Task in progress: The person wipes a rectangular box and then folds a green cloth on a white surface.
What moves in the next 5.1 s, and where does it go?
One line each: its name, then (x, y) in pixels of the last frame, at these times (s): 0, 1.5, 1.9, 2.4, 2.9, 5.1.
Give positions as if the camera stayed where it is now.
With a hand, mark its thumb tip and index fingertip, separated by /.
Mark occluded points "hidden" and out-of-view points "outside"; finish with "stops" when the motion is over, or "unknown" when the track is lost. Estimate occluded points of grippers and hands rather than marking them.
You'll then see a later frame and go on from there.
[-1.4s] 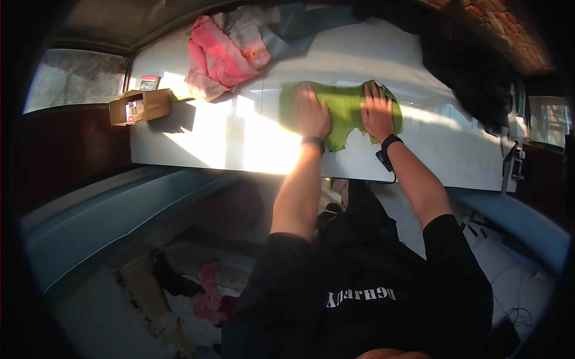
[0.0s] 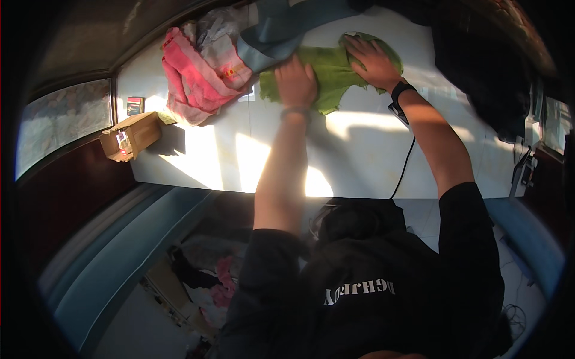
green cloth: (331, 74) (321, 154) (319, 150) (311, 133) (306, 109) (206, 163)
left hand: (307, 66)/(293, 52) (294, 156)/(288, 143) (291, 147)/(282, 132) (283, 128)/(269, 111) (282, 102)/(263, 86) (191, 165)/(179, 154)
right hand: (353, 63)/(345, 44) (340, 145)/(347, 127) (339, 140)/(347, 121) (335, 121)/(340, 101) (329, 96)/(333, 74) (213, 166)/(213, 153)

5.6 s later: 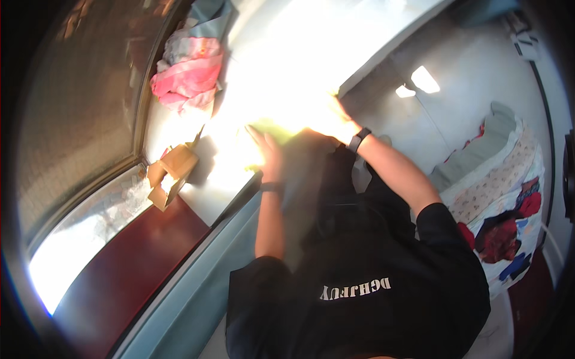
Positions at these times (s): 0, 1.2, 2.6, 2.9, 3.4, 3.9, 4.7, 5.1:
green cloth: (292, 121) (285, 104) (232, 165) (247, 156) (251, 130) (266, 124) (260, 147) (258, 139)
left hand: (269, 132)/(250, 125) (269, 137)/(256, 128) (225, 181)/(211, 179) (233, 166)/(219, 162) (298, 242)/(301, 255) (313, 246)/(315, 258) (312, 228)/(312, 233) (239, 171)/(229, 169)
right hand: (300, 115)/(300, 110) (291, 124)/(286, 109) (234, 150)/(232, 140) (248, 140)/(237, 127) (276, 112)/(258, 93) (272, 122)/(254, 106) (254, 137)/(237, 123) (254, 126)/(239, 112)

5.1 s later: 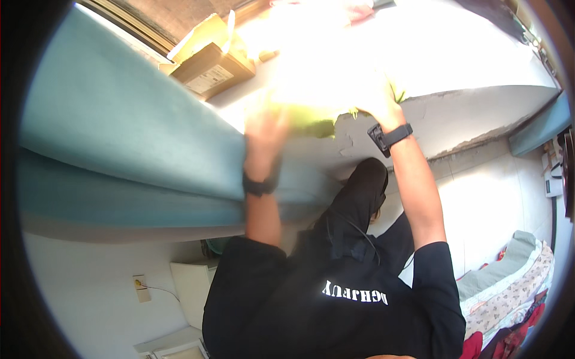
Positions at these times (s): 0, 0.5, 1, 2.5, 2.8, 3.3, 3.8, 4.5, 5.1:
green cloth: (328, 108) (318, 95) (326, 89) (343, 70) (300, 96) (364, 87) (345, 106) (354, 107) (365, 80)
gold rectangular box with red label: (268, 50) hidden hidden (296, 90) (296, 101) (297, 96) (287, 78) (278, 74) (284, 97)
left hand: (286, 114)/(280, 97) (250, 64)/(246, 61) (273, 35)/(264, 30) (294, 123)/(255, 90) (303, 128)/(259, 100) (293, 133)/(237, 103) (236, 113)/(268, 94) (228, 115)/(272, 90) (309, 138)/(298, 93)
right hand: (338, 88)/(338, 61) (347, 88)/(346, 70) (353, 88)/(350, 66) (364, 60)/(353, 41) (312, 89)/(291, 79) (370, 54)/(376, 63) (342, 100)/(348, 105) (349, 100)/(356, 104) (370, 66)/(359, 63)

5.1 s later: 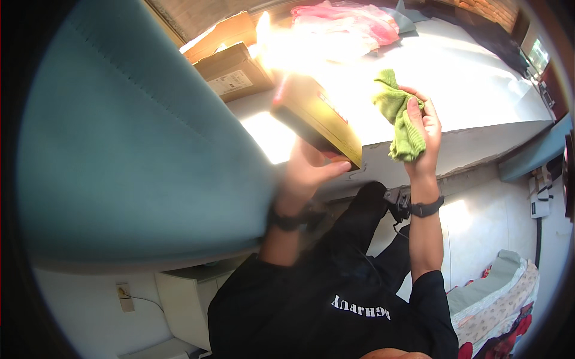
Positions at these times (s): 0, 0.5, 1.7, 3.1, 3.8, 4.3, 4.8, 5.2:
green cloth: (398, 115) (379, 140) (368, 138) (400, 163) (394, 150) (387, 120) (378, 125) (378, 121)
gold rectangular box with red label: (316, 119) (318, 157) (329, 167) (332, 159) (356, 153) (355, 76) (218, 16) (191, 38)
left hand: (345, 167)/(334, 119) (351, 174)/(343, 129) (352, 163)/(342, 127) (359, 188)/(369, 159) (384, 191)/(391, 157) (347, 113)/(325, 69) (229, 37)/(191, 12) (209, 47)/(181, 50)
right hand: (405, 103)/(393, 97) (383, 131)/(381, 117) (365, 167)/(361, 157) (410, 153)/(407, 139) (399, 154)/(401, 140) (393, 113)/(391, 100) (379, 124)/(387, 96) (386, 125)/(386, 101)

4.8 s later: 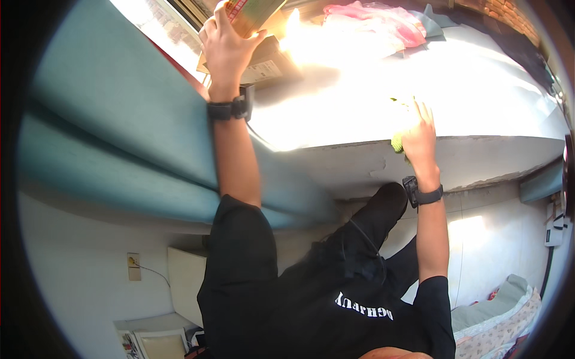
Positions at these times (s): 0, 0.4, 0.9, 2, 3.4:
green cloth: (402, 126) (402, 122) (403, 118) (401, 119) (421, 126)
gold rectangular box with red label: (254, 11) (228, 28) (212, 34) (349, 76) (334, 109)
left hand: (264, 30)/(229, 5) (246, 38)/(219, 39) (194, 39)/(229, 26) (361, 90)/(367, 88) (323, 137)/(313, 93)
right hand: (403, 125)/(412, 99) (409, 126)/(411, 103) (410, 122)/(409, 107) (408, 120)/(407, 103) (423, 115)/(424, 110)

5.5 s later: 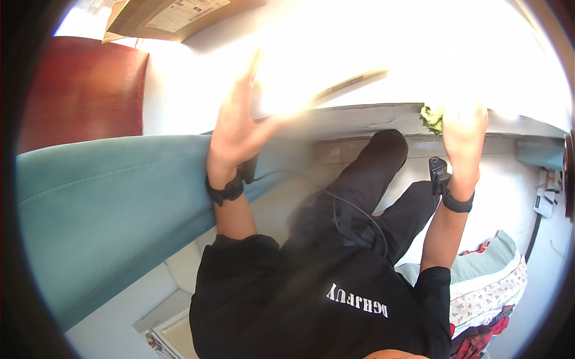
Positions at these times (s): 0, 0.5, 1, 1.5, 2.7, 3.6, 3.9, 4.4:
green cloth: (435, 109) (431, 107) (428, 103) (431, 82) (428, 72) (411, 88) (431, 99) (281, 63)
gold rectangular box with red label: (319, 67) (319, 66) (309, 71) (279, 38) outside outside stops
left hand: (289, 117)/(253, 45) (290, 112)/(258, 47) (296, 104)/(264, 46) (276, 93)/(240, 42) outside (402, 135)/(412, 102) (407, 98)/(416, 89) (207, 64)/(204, 55)
right hand: (449, 105)/(453, 114) (446, 97)/(448, 103) (443, 96)/(445, 101) (441, 93)/(442, 74) (433, 86)/(439, 63) (432, 95)/(425, 72) (454, 108)/(449, 89) (374, 98)/(363, 87)

